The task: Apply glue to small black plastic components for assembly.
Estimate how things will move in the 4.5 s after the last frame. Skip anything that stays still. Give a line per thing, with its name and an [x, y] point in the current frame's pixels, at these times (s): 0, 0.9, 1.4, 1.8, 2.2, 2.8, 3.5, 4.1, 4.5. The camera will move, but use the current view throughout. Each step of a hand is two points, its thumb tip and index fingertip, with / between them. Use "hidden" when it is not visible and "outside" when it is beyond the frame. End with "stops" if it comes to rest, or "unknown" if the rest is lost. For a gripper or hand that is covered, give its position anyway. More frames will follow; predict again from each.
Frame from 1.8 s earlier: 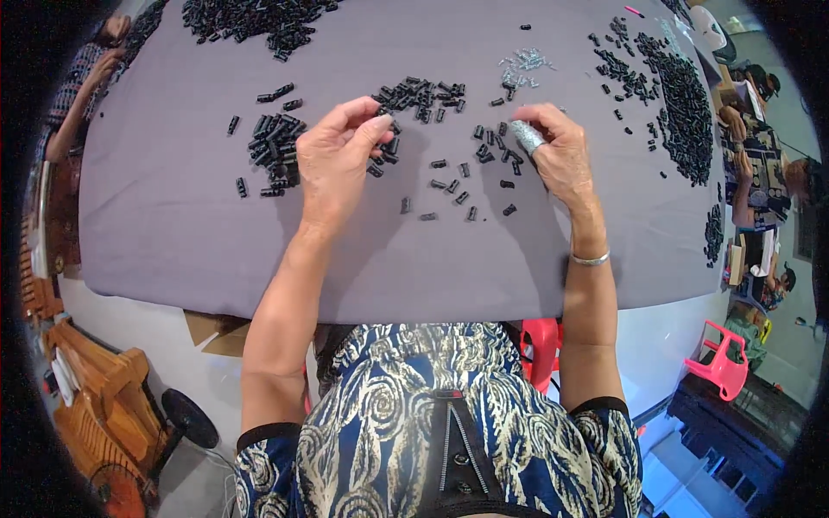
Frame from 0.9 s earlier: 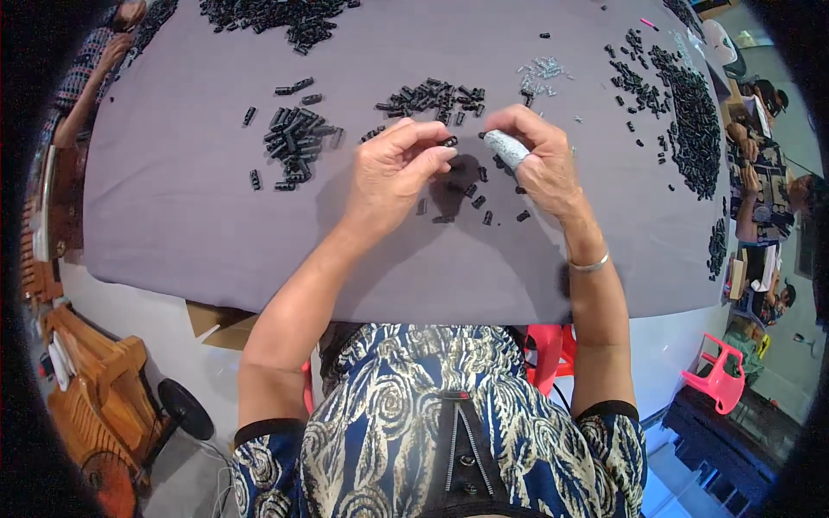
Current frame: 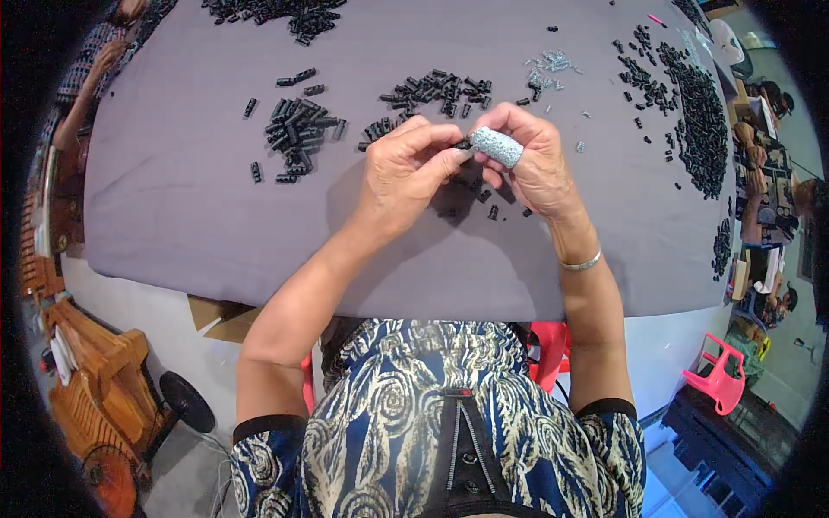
black plastic tube: [462, 145] [467, 143] [482, 158] [415, 127] [350, 103] hidden hidden hidden hidden
small black plastic cap: [470, 140] [476, 143] [490, 159] [425, 125] [360, 100] hidden hidden hidden hidden
black plastic tube: hidden hidden hidden hidden hidden hidden [447, 133] [467, 154] [464, 162]
left hand: [460, 154]/[463, 140] [464, 151]/[467, 136] [479, 174]/[483, 150] [480, 195]/[483, 166] [350, 112]/[350, 100] [330, 118]/[328, 95] [427, 123]/[429, 105] [455, 157]/[465, 132] [457, 168]/[461, 154]
right hand: [481, 131]/[478, 134] [492, 128]/[483, 132] [497, 138]/[461, 149] [488, 167]/[450, 178] [496, 132]/[491, 152] [439, 140]/[428, 125] [484, 140]/[464, 129] [484, 161]/[485, 146] [476, 171]/[482, 158]

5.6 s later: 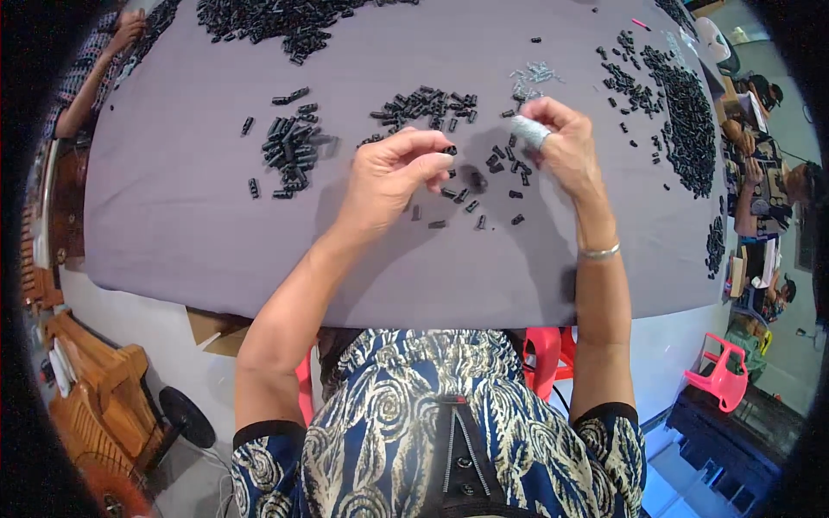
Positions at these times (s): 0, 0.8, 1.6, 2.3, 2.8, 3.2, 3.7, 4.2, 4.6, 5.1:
black plastic tube: [449, 150] [443, 150] [383, 114] [327, 86] [393, 117] [402, 126] [441, 153] [453, 165] [457, 169] [459, 176]
left hand: [443, 159]/[449, 147] [443, 156]/[447, 143] [389, 122]/[394, 108] [331, 96]/[327, 85] [391, 127]/[392, 114] [402, 133]/[403, 122] [435, 165]/[438, 150] [445, 174]/[451, 158] [450, 181]/[453, 163] [453, 187]/[456, 169]
right hand: [515, 122]/[519, 124] [456, 153]/[460, 143] [497, 147]/[492, 138] [441, 153]/[428, 142] [547, 126]/[546, 119] [507, 174]/[502, 159] [488, 182]/[484, 171] [471, 162]/[474, 153] [472, 162]/[473, 152] [471, 180]/[477, 164]

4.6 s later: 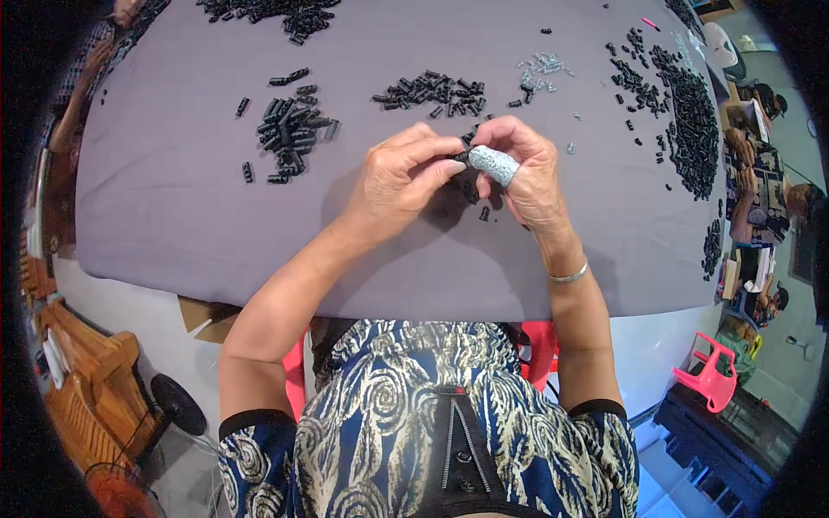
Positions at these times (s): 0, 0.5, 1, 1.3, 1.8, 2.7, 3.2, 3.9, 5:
black plastic tube: [461, 157] [463, 163] [461, 167] [458, 167] [451, 151] [371, 116] [325, 100] hidden hidden
small black plastic cap: [470, 154] [473, 162] [470, 167] [465, 166] [459, 150] [381, 114] [334, 98] hidden hidden
black plastic tube: hidden hidden hidden hidden hidden hidden hidden [472, 132] [461, 145]
left hand: [453, 168]/[457, 150] [456, 175]/[460, 156] [454, 176]/[458, 159] [451, 173]/[458, 155] [442, 158]/[452, 142] [478, 185]/[487, 158] [330, 109]/[328, 94] [418, 126]/[424, 112] [452, 158]/[455, 135]
right hand: [477, 150]/[479, 140] [476, 169]/[483, 152] [472, 174]/[481, 158] [470, 167]/[471, 161] [467, 150]/[466, 152] [487, 160]/[461, 172] [578, 110]/[576, 127] [496, 146]/[476, 126] [476, 146]/[474, 140]

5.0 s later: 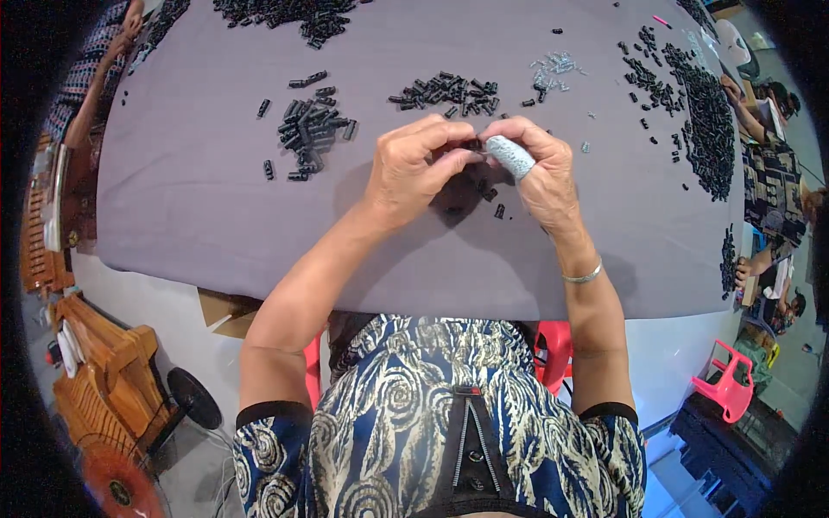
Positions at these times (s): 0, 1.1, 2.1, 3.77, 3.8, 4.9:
black plastic tube: [475, 145] [444, 122] [453, 132] [476, 143] [478, 145] [469, 139]
left hand: [467, 158]/[469, 135] [438, 131]/[443, 117] [448, 141]/[456, 131] [467, 151]/[475, 141] [471, 153]/[478, 142] [466, 145]/[476, 133]
right hand: [490, 146]/[488, 140] [494, 167]/[480, 152] [616, 129]/[616, 124] [578, 131]/[577, 133] [568, 128]/[567, 130] [487, 128]/[489, 130]

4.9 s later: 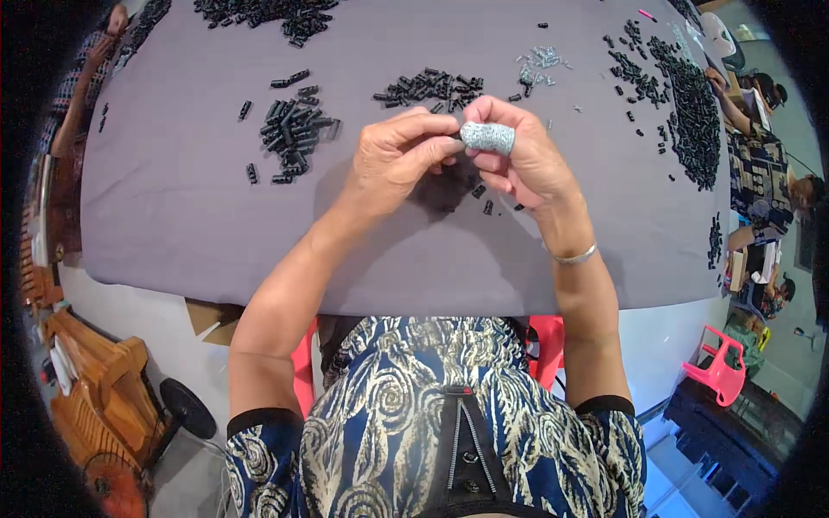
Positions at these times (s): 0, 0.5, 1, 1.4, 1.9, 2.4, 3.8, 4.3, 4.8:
black plastic tube: [456, 136] [380, 70] [416, 98] [411, 94] [418, 99] [422, 104] [451, 135] [463, 130] [484, 159]
small black plastic cap: hidden hidden hidden hidden hidden [450, 136] [461, 132] [474, 124] hidden
left hand: [452, 142]/[462, 129] [376, 78]/[380, 65] [413, 106]/[418, 94] [407, 102]/[410, 91] [415, 107]/[418, 95] [417, 112]/[422, 101] [448, 140]/[449, 127] [456, 141]/[461, 128] [482, 172]/[488, 148]
right hand: [473, 124]/[476, 126] [503, 132]/[497, 123] [486, 137]/[478, 128] [487, 141]/[480, 129] [455, 161]/[445, 149] [470, 152]/[454, 131] [480, 152]/[473, 131] [501, 110]/[477, 110] [494, 148]/[455, 154]

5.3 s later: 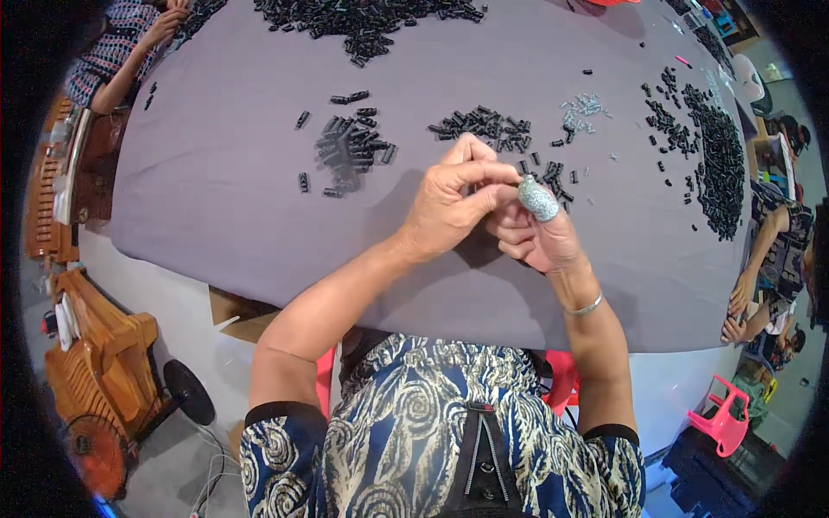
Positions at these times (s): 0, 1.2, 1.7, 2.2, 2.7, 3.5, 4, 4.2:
black plastic tube: [440, 203] [440, 203] [443, 196] [472, 206] [517, 186] [517, 188] [523, 192] [525, 195]
left hand: [506, 193]/[514, 180] [417, 200]/[415, 186] [433, 201]/[436, 190] [464, 214]/[468, 200] [512, 193]/[520, 184] [507, 182]/[508, 180] [510, 185]/[514, 182] [513, 190]/[516, 184]
right hand: [522, 184]/[517, 213] [612, 175]/[616, 183] [611, 176]/[613, 186] [615, 176]/[618, 184] [650, 181]/[651, 179] [590, 198]/[594, 195] [538, 206]/[543, 191] [536, 208]/[542, 192]

